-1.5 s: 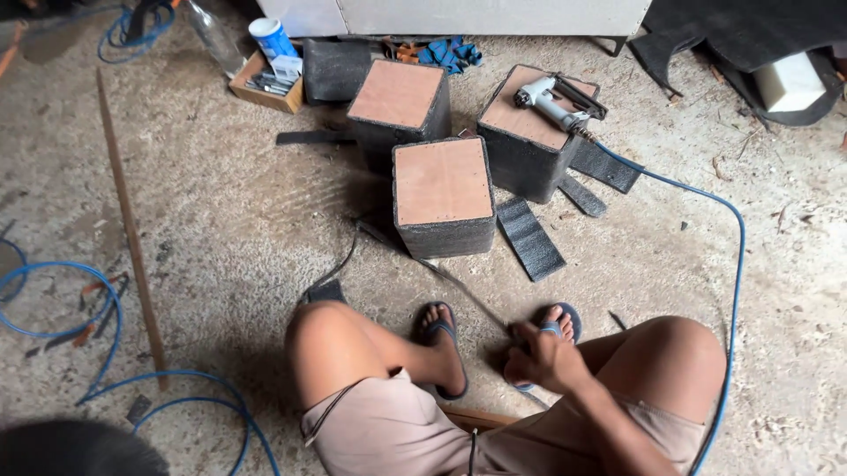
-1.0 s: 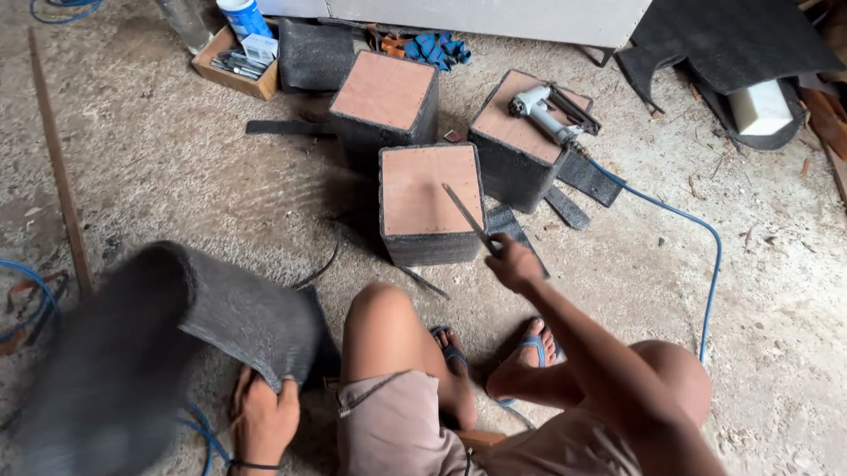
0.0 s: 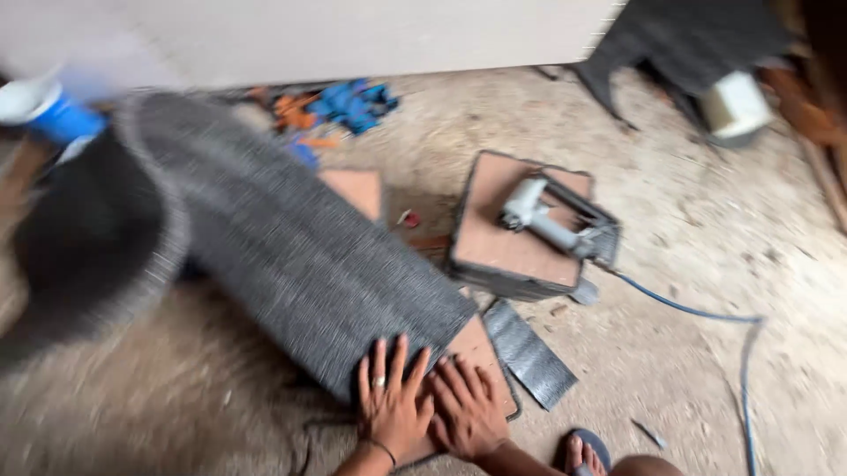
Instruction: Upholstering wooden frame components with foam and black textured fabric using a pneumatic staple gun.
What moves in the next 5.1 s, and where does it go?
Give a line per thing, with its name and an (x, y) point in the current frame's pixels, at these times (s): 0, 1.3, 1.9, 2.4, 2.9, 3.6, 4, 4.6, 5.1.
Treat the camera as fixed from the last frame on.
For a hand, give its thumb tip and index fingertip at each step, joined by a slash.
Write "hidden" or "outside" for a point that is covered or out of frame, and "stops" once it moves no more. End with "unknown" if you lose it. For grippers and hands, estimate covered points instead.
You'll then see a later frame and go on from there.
long black foam sheet: (238, 212) (417, 290) (385, 285) (356, 269) (329, 259) (299, 240) (365, 251) outside outside
left hand: (428, 393)/(427, 346) (419, 346)/(421, 310) (415, 355)/(418, 316) (409, 368)/(413, 325) (414, 373)/(415, 333) (333, 338)/(285, 307) (329, 296)/(313, 263) outside outside
right hand: (434, 410)/(438, 368) outside outside outside outside outside outside outside outside

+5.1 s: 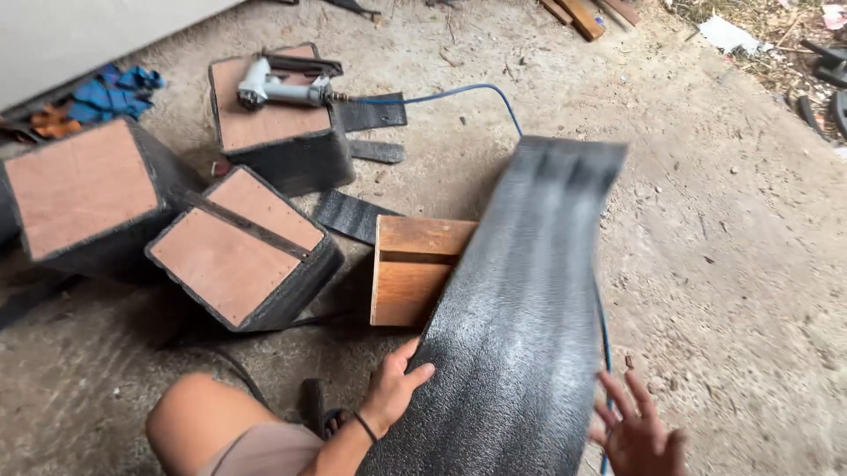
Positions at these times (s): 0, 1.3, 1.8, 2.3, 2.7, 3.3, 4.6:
long black foam sheet: (523, 311) (474, 170) (469, 176) (465, 180) (463, 180) (465, 184) (459, 190)
pneumatic staple gun with blue hose: (286, 83) (286, 83) (286, 83) (286, 83) (286, 83) hidden (289, 63)
left hand: (432, 368)/(440, 342) (418, 244)/(407, 207) (419, 233)/(405, 211) (419, 245)/(401, 231) (416, 243)/(401, 232) (417, 242)/(402, 229) (502, 301)/(506, 270)
right hand: (652, 391)/(606, 357) (520, 264)/(533, 259) (539, 235)/(537, 235) (516, 253)/(531, 272) (516, 250)/(530, 271) (521, 248)/(534, 263) (321, 121)/(314, 81)

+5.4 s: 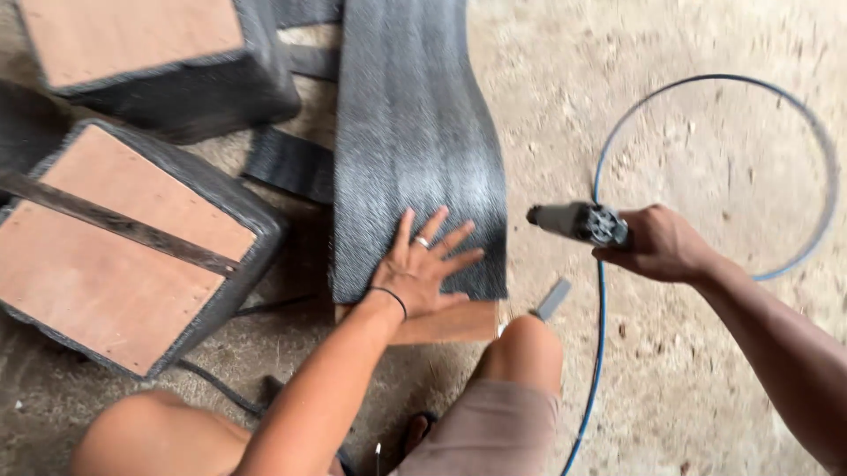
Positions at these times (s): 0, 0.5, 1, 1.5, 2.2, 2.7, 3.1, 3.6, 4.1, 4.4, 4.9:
long black foam sheet: (413, 132) (413, 132) (413, 132) (413, 132) (412, 190) (414, 187) (417, 180) (421, 185) (432, 173) (468, 141) (487, 148)
slatted wooden box frame: (430, 321) (430, 321) (430, 321) (430, 321) (430, 321) (430, 321) (430, 321) (430, 321) (430, 321) (463, 316) (451, 330)
pneumatic staple gun with blue hose: (582, 223) (562, 277) (554, 278) (579, 277) (542, 274) (440, 273) (448, 267) (555, 270) (599, 318) (595, 331) (599, 341)
left hand: (466, 300)/(480, 251) (474, 297)/(486, 246) (469, 298)/(481, 246) (421, 240)/(387, 199) (400, 223)/(371, 210) (406, 222)/(382, 207) (408, 219)/(385, 206) (406, 219)/(379, 204) (412, 222)/(366, 181) (444, 205)/(429, 156) (541, 193)/(529, 187)
right hand: (598, 256)/(611, 239) (590, 295)/(605, 284) (577, 288)/(573, 274) (603, 295)/(610, 282) (567, 295)/(571, 277) (473, 286)/(478, 272) (479, 285)/(476, 255) (571, 295)/(559, 256) (606, 344)/(618, 306) (575, 360)/(611, 328) (580, 374)/(615, 338)

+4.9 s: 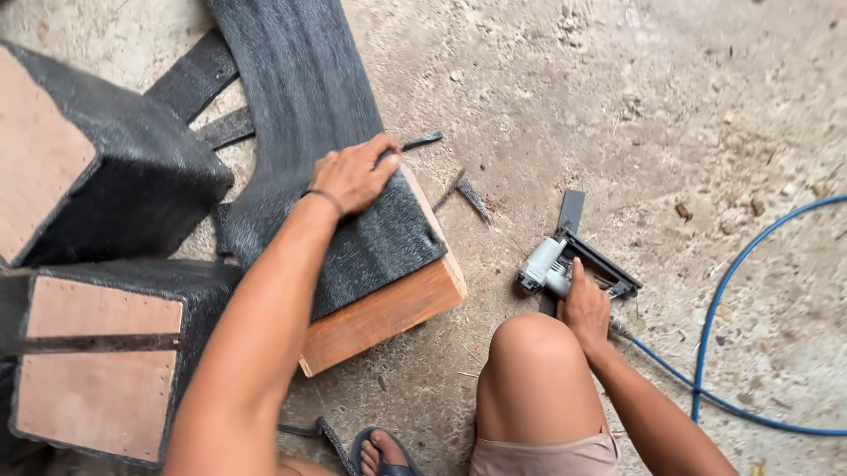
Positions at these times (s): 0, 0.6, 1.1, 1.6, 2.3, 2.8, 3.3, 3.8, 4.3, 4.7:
long black foam sheet: (318, 145) (413, 152) (388, 136) (369, 144) (355, 153) (351, 157) (352, 158) (363, 177) (335, 198) (315, 210)
slatted wooden box frame: (384, 311) (386, 328) (363, 333) (400, 326) (400, 326) (400, 326) (400, 326) (400, 326) (422, 343) (422, 352)
pneumatic staple gun with blue hose: (562, 268) (556, 279) (556, 289) (552, 254) (547, 237) (557, 199) (541, 190) (589, 228) (484, 238) (431, 280)
left hand: (398, 161)/(395, 158) (471, 199)/(465, 192) (487, 195)/(447, 189) (497, 190)/(463, 186) (497, 188)/(472, 189) (513, 172)/(480, 188) (509, 148)/(490, 161) (324, 172)/(302, 137) (332, 225)/(348, 204) (341, 241)/(355, 253)
right hand: (562, 306)/(581, 260) (554, 307)/(568, 265) (569, 319)/(571, 286) (568, 288)/(580, 277) (578, 262)/(600, 251) (577, 234)/(597, 221) (569, 223)/(586, 208) (584, 271)/(594, 222) (497, 276)/(495, 235) (450, 295)/(443, 275)

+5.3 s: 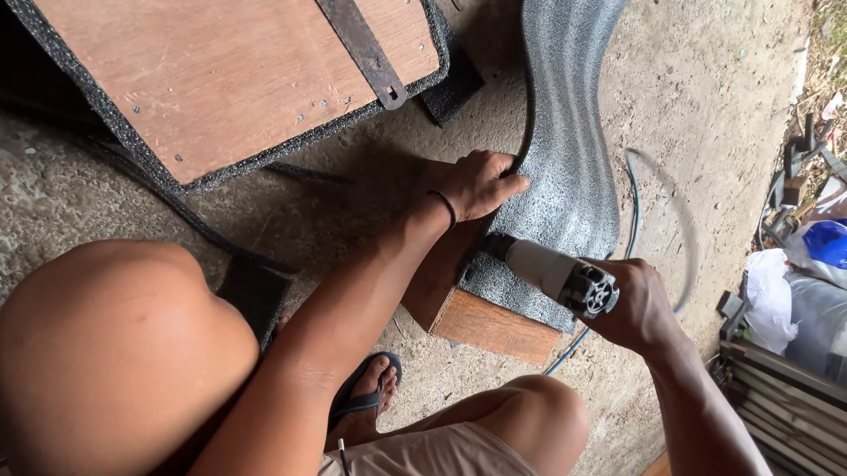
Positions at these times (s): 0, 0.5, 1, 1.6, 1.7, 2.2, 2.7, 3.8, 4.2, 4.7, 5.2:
long black foam sheet: (566, 159) (558, 161) (564, 160) (564, 156) (563, 156) (562, 156) (562, 154) (583, 148) (585, 152) (586, 144) (590, 141)
pneumatic staple gun with blue hose: (556, 274) (579, 254) (564, 274) (554, 268) (555, 269) (570, 265) (561, 277) (599, 248) (605, 246) (591, 240) (594, 249)
left hand: (530, 182)/(500, 191) (527, 168)/(492, 177) (527, 169)/(496, 177) (530, 158)/(497, 174) (527, 157)/(494, 174) (528, 160)/(492, 171) (525, 152)/(495, 169) (495, 223)/(487, 217) (494, 210)/(477, 209) (469, 217)/(481, 205) (464, 188)/(446, 165)
right hand: (575, 299)/(569, 267) (588, 282)/(599, 273) (577, 302)/(587, 294) (566, 297)/(578, 284) (570, 295)/(580, 285) (582, 291)/(600, 272) (575, 299)/(576, 273) (603, 271)/(621, 254) (609, 268)/(627, 252) (605, 263)/(616, 246) (603, 279)/(619, 253)

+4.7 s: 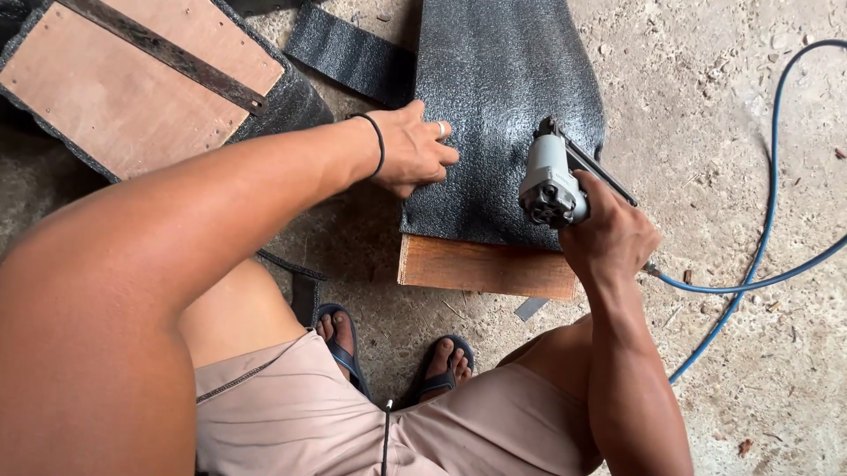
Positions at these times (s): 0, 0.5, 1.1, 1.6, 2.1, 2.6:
long black foam sheet: (503, 93) (506, 89) (498, 86) (496, 87) (498, 90) (530, 98)
pneumatic staple gun with blue hose: (552, 178) (558, 186) (549, 214) (490, 199) (508, 197) (544, 195)
left hand: (406, 192)/(418, 179) (395, 170)/(380, 158) (438, 180)/(422, 163) (450, 182)/(444, 167) (452, 171)/(440, 155) (489, 134)/(474, 125)
right hand: (578, 197)/(579, 175) (583, 214)/(583, 181) (559, 235)/(566, 213) (506, 209)/(511, 196) (532, 218)/(544, 202) (562, 217)/(572, 204)

